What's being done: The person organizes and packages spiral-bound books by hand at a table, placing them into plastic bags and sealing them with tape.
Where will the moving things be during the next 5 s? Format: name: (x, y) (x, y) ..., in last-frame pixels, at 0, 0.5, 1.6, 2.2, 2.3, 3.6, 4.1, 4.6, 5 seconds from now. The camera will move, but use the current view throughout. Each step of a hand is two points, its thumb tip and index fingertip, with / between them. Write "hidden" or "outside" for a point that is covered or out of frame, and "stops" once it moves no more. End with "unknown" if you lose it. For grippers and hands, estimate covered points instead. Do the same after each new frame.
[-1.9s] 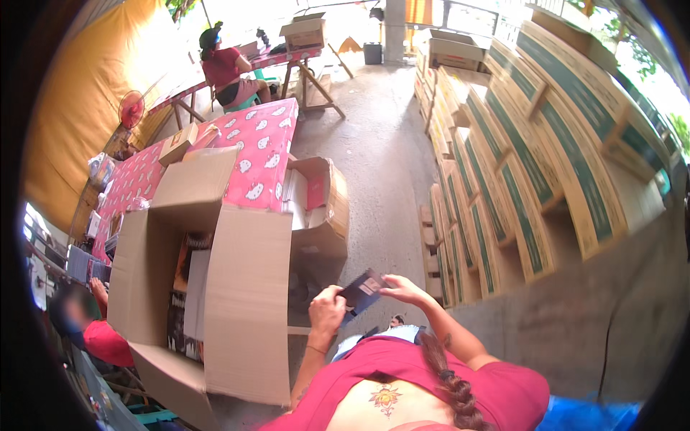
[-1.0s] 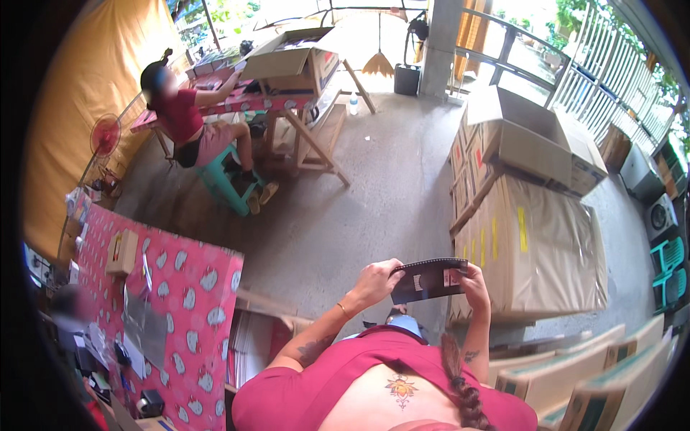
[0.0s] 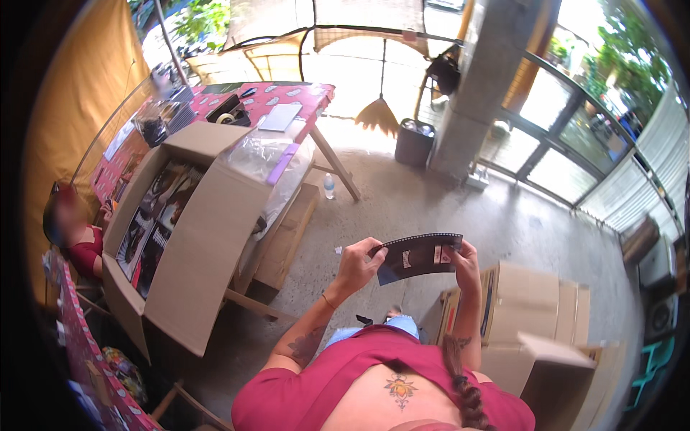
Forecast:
dark-covered punched notebook: (417, 258) (401, 128) (306, 69) (275, 66) (271, 65) (207, 77) (206, 86) (208, 89) (213, 90)
stack of white punched pages: (280, 117) (281, 111) (301, 56) (266, 58) (263, 58) (202, 71) (202, 77) (206, 77) (211, 76)
left hand: (385, 250)/(382, 249) (279, 122)/(272, 122) (298, 68)/(292, 66) (274, 70)/(267, 75) (269, 70)/(263, 75) (218, 77)/(209, 84) (209, 82)/(206, 83) (211, 84)/(208, 85) (217, 87)/(210, 84)
right hand: (445, 247)/(442, 241) (421, 114)/(417, 111) (309, 60)/(306, 59) (271, 58)/(267, 57) (266, 57)/(261, 56) (202, 71)/(200, 72) (206, 86)/(203, 87) (209, 89)/(205, 90) (215, 89)/(201, 92)

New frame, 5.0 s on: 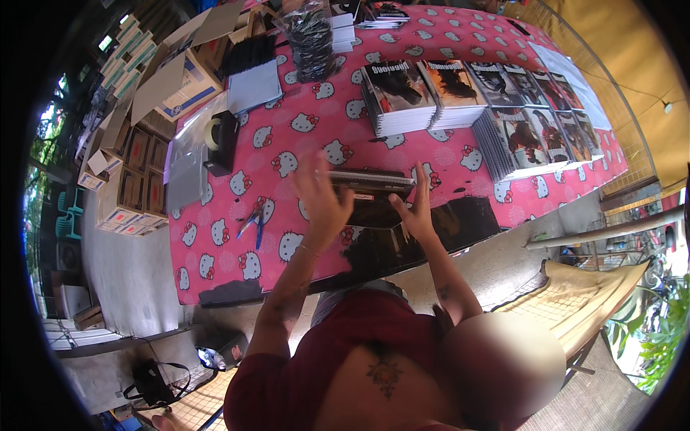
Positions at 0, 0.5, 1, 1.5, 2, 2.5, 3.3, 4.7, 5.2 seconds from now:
dark-covered punched notebook: (371, 181) (372, 193) (382, 214) (380, 208) (380, 206) (371, 207) (407, 214) (395, 214) (382, 219)
stack of white punched pages: (371, 177) (372, 187) (381, 215) (380, 208) (380, 207) hidden hidden hidden hidden
black spiral binding coil: hidden hidden hidden hidden (273, 96) (290, 133) (331, 213) (351, 206) (351, 213)
left hand: (345, 185)/(333, 156) (322, 201)/(317, 180) (292, 98)/(292, 90) (290, 107)/(291, 102) (276, 97)/(282, 83) (299, 172)/(291, 161) (329, 221)/(329, 214) (350, 212)/(343, 190) (369, 244)/(347, 212)
right hand: (389, 196)/(416, 163) (391, 197)/(404, 183) (400, 219)/(414, 205) (399, 215)/(411, 202) (402, 213)/(413, 200) (394, 213)/(411, 182) (349, 215)/(349, 208) (366, 212)/(365, 209) (379, 218)/(373, 208)

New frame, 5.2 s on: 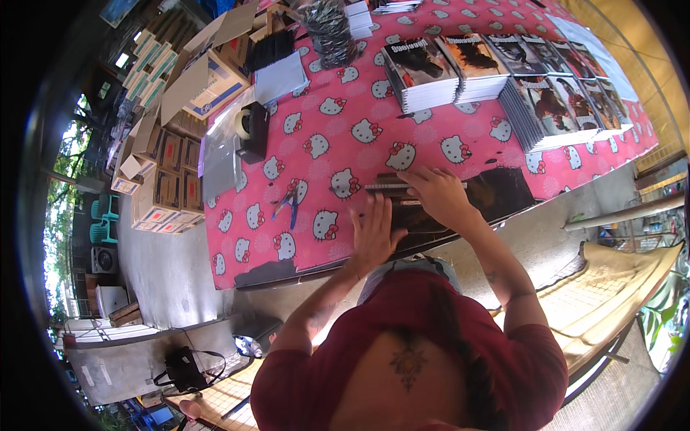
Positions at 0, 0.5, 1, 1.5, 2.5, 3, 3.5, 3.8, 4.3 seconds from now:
dark-covered punched notebook: (415, 191) (417, 189) (432, 184) (424, 185) (407, 190) stops
black spiral binding coil: (384, 186) (404, 179) (428, 179) (423, 182) (406, 186) (403, 183) (393, 186) (396, 187) (404, 186)
left hand: (404, 217)/(379, 185) (410, 205)/(393, 171) (420, 199)/(400, 161) (422, 195)/(399, 160) (446, 218)/(430, 179) (451, 215)/(440, 176) (443, 190)/(441, 184) (442, 193)/(439, 187) (320, 191)/(303, 178)
right hand: (411, 189)/(404, 178) (415, 186)/(409, 171) (440, 188)/(442, 178) (430, 191)/(432, 182) (432, 195)/(428, 182) (434, 196)/(430, 183) (457, 192)/(451, 184) (454, 191)/(455, 189) (451, 198)/(453, 185)

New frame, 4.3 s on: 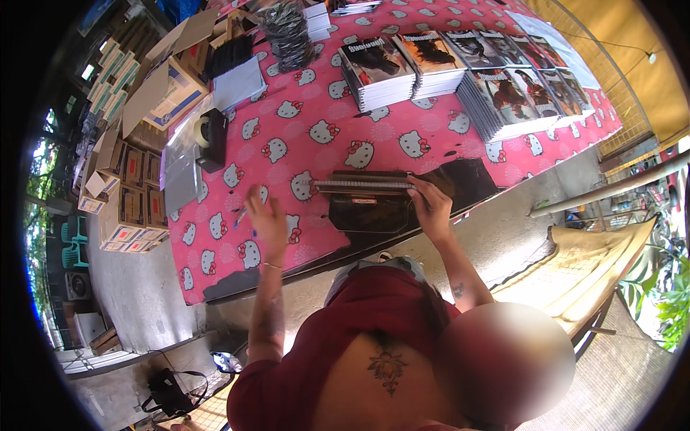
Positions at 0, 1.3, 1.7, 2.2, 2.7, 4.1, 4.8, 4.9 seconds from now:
dark-covered punched notebook: (367, 187) (360, 195) (359, 193) (363, 190) (363, 185) (546, 62) (533, 87) (533, 87)
blue-handled pliers: (244, 215) (322, 217) (323, 217) (306, 208) (275, 231) stops
left hand: (279, 198)/(260, 186) (315, 202)/(330, 203) (311, 206)/(327, 206) (310, 215)/(310, 200) (304, 212)/(294, 195) (343, 165)/(337, 142) (362, 201)/(348, 182) (363, 206)/(348, 183)
right hand: (410, 192)/(411, 179) (326, 189)/(310, 188) (327, 188)/(307, 186) (324, 179)/(306, 176) (277, 12)/outside (574, 87)/(576, 76) (532, 112)/(539, 102) (532, 113)/(539, 103)

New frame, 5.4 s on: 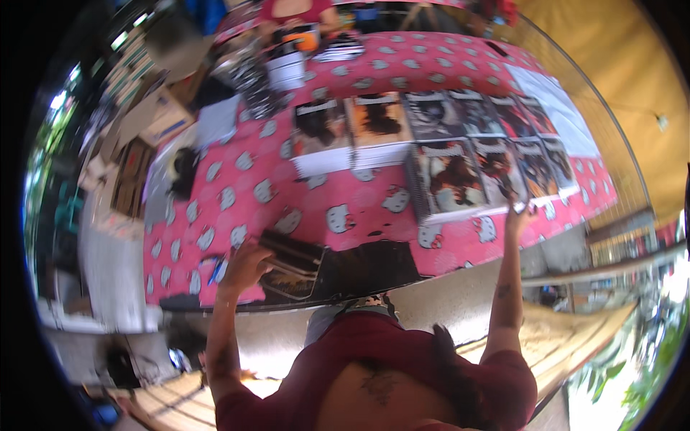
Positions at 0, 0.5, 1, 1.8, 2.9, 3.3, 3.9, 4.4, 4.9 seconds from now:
dark wooden binding stand: (289, 265) (222, 187) (222, 151) (223, 160) (210, 159) stops
blue-handled pliers: (216, 267) (216, 267) (216, 267) (216, 267) (216, 267) (216, 267) (215, 269) (191, 147) hidden
black tape dispenser: (183, 172) (183, 172) (183, 172) (183, 172) (183, 172) (184, 183) (180, 206) stops
left hand: (269, 269)/(270, 254) (213, 180)/(212, 171) (211, 146)/(204, 133) (211, 160)/(208, 159) (202, 171)/(198, 169) (193, 204)/(178, 203) (219, 272)/(210, 257) (193, 149)/(195, 155) (192, 232)/(172, 230)
right hand: (511, 195)/(531, 191) (468, 241)/(481, 232) (410, 280)/(422, 271) (395, 268)/(410, 263) (399, 261)/(415, 256) (399, 265)/(415, 259) (395, 265)/(410, 259) (390, 261)/(407, 255) (348, 255)/(361, 238)

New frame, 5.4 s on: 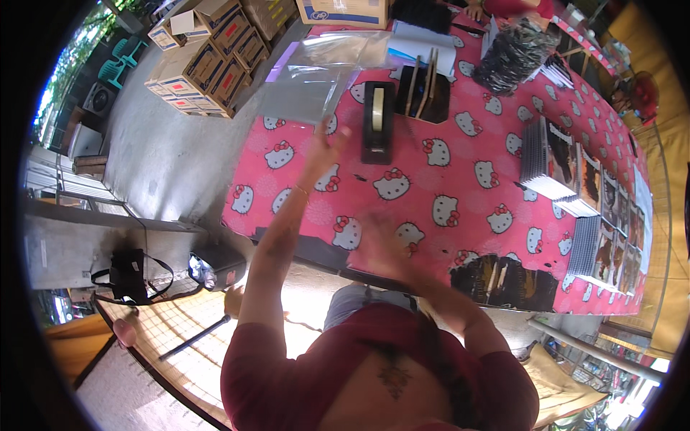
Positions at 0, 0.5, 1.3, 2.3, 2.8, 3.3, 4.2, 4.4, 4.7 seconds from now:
stack of clear plastic bags: (305, 94) (314, 92) (239, 58) (472, 217) (479, 255) (436, 245) (438, 247) (440, 245) (426, 235)
left hand: (348, 130)/(328, 116) (289, 102)/(269, 98) (183, 71)/(184, 72) (414, 209)/(422, 192) (438, 293)/(460, 271) (377, 146)/(353, 128) (428, 295)/(436, 288) (425, 295)/(432, 288) (425, 290)/(428, 287)
right hand: (362, 250)/(367, 221) (302, 226)/(300, 198) (505, 260)/(526, 256) (500, 322)/(495, 305) (512, 291)/(501, 266) (445, 284)/(451, 279) (456, 299)/(446, 277) (455, 297)/(451, 281) (529, 394)/(555, 361)

